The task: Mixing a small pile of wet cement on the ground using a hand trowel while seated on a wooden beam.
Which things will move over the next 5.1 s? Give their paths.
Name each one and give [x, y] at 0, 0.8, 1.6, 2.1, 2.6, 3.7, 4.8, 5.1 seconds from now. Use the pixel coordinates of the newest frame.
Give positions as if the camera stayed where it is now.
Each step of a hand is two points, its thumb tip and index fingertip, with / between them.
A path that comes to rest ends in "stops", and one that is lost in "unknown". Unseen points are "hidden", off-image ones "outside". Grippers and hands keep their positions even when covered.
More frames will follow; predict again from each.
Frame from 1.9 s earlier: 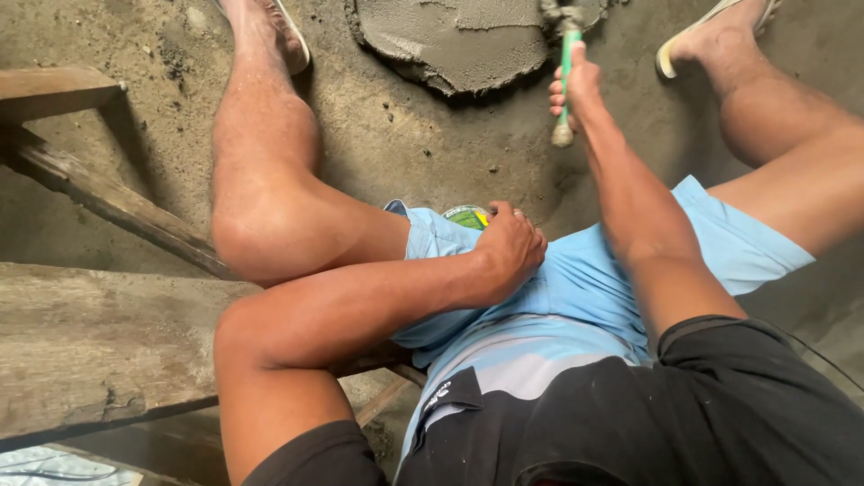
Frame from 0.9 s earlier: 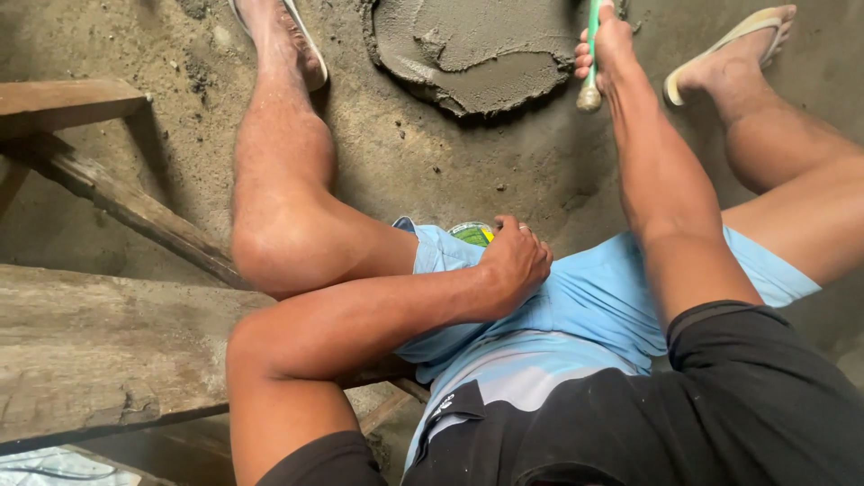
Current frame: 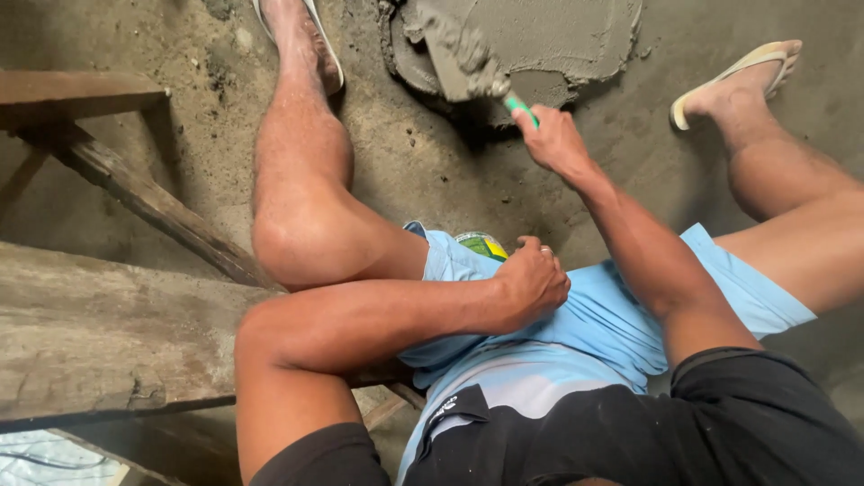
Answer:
green-handled hand trowel: [499, 89] outside [609, 119] [576, 113] [580, 96] [473, 126] [515, 74] [416, 65]
left hand: [549, 284]/[548, 278] [558, 265]/[555, 260] [555, 257]/[556, 239] [556, 265]/[553, 248] [551, 259]/[554, 250] [559, 274]/[558, 257] [570, 268]/[571, 261] [589, 261]/[578, 270]
right hand: [515, 113]/[529, 135] [509, 5]/[511, 15] [596, 137]/[580, 149] [579, 135]/[555, 156] [589, 109]/[564, 136] [489, 146]/[507, 154] [522, 107]/[521, 118] [432, 92]/[435, 104]

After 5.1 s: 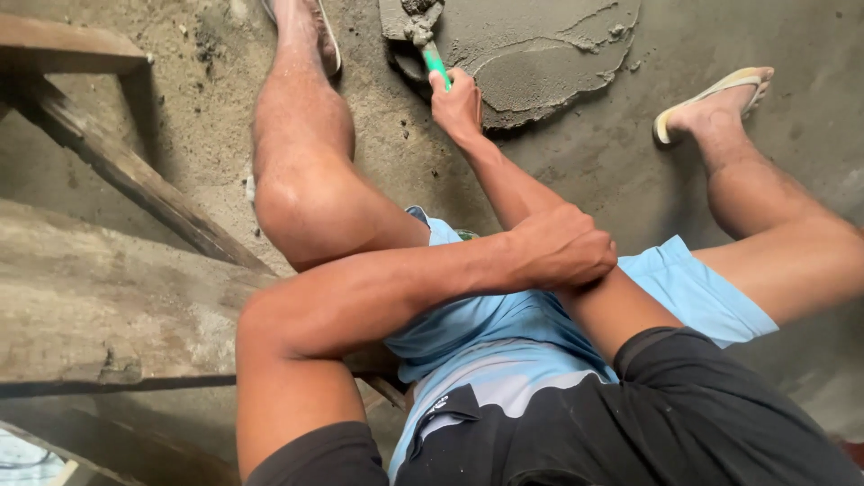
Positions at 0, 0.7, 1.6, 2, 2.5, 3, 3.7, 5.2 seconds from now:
green-handled hand trowel: [425, 43] [630, 75] [479, 122] [601, 91] [557, 84] [556, 66] [563, 83] [473, 160]
left hand: [594, 248]/[581, 257] [558, 253]/[548, 273] [544, 253]/[534, 248] [540, 245]/[541, 242] [533, 252]/[530, 255] [539, 243]/[537, 242] [542, 240]/[536, 231] [540, 235]/[526, 233]
right hand: [439, 73]/[441, 86] [630, 92]/[608, 105] [490, 145]/[505, 154] [599, 105]/[606, 118] [560, 96]/[552, 119] [567, 74]/[545, 103] [570, 93]/[544, 129] [477, 184]/[493, 196]

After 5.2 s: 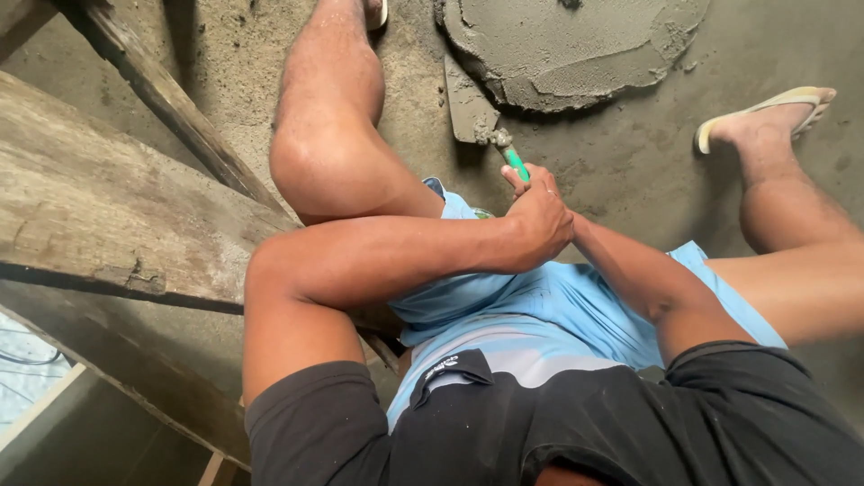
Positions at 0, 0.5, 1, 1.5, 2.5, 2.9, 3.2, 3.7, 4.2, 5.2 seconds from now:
green-handled hand trowel: [501, 139] [475, 88] [563, 40] [574, 54] [536, 9] [618, 77] [590, 120] [558, 118] [609, 76] [524, 62]
left hand: [557, 224]/[542, 220] [552, 223]/[545, 222] [583, 203]/[590, 202] [600, 235]/[601, 238] [659, 218]/[645, 226] [620, 246]/[610, 255] [599, 269]/[595, 285] [609, 266]/[596, 283] [608, 251]/[598, 264] [613, 225]/[599, 240]
right hand: [501, 164]/[515, 179] [471, 118]/[484, 140] [565, 54]/[551, 84] [575, 71]/[550, 110] outside [630, 76]/[590, 114] [580, 149]/[612, 159] [577, 153]/[585, 158] [590, 82]/[598, 106] [502, 76]/[519, 87]

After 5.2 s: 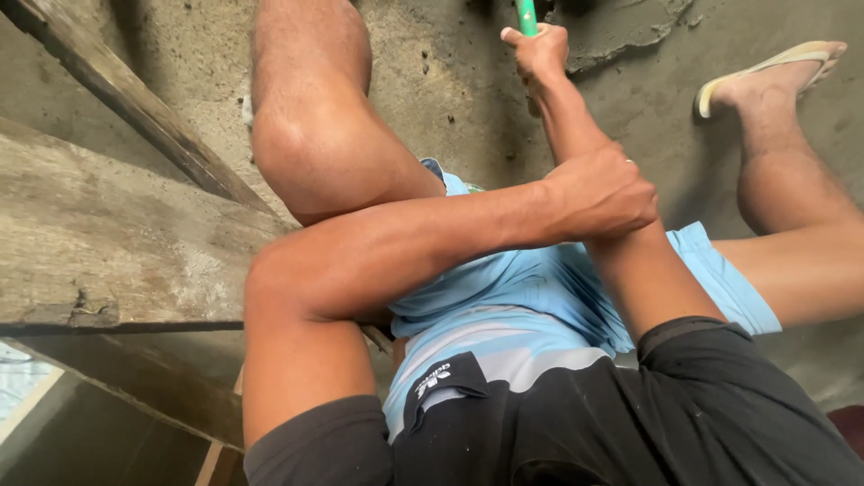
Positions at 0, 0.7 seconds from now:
green-handled hand trowel: [527, 14] [627, 55]
left hand: [629, 200]/[613, 216] [609, 214]/[604, 219]
right hand: [501, 30]/[521, 43] [589, 76]/[597, 113]

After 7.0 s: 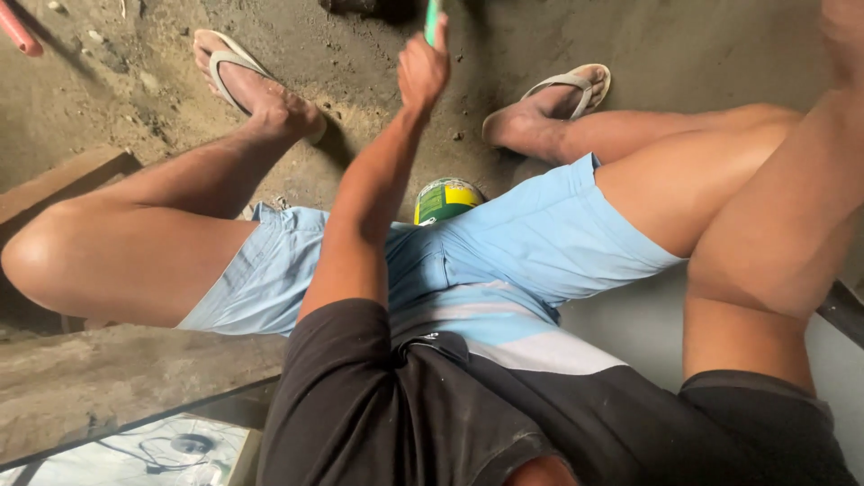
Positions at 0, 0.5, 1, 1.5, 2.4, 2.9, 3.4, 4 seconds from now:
green-handled hand trowel: [432, 16] outside outside outside hidden hidden outside outside
left hand: [442, 18]/[443, 50] outside/[439, 36] outside/[527, 2] outside outside outside outside [212, 20]/[197, 26]

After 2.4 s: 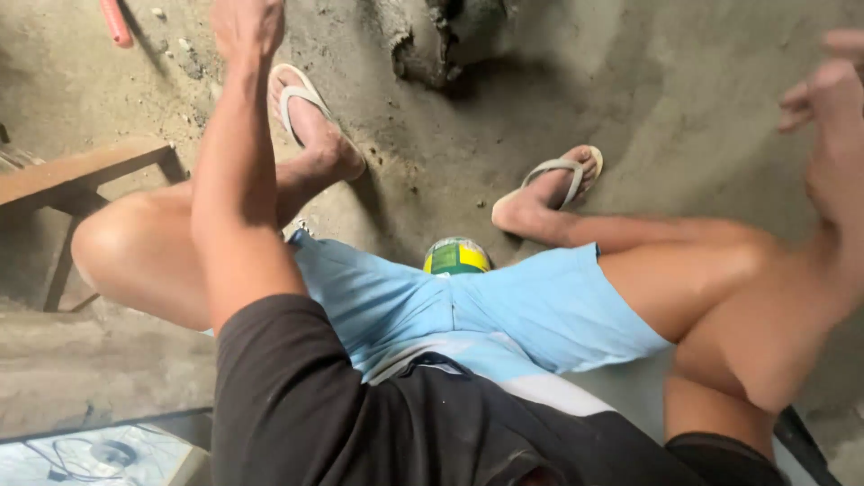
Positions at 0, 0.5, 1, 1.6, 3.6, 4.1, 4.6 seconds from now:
green-handled hand trowel: hidden hidden outside [345, 47] [303, 43] [348, 76] [411, 47]
left hand: outside/[270, 18] outside outside [321, 68]/[305, 69] [310, 83]/[306, 91] [357, 115]/[358, 120] [397, 81]/[399, 83]

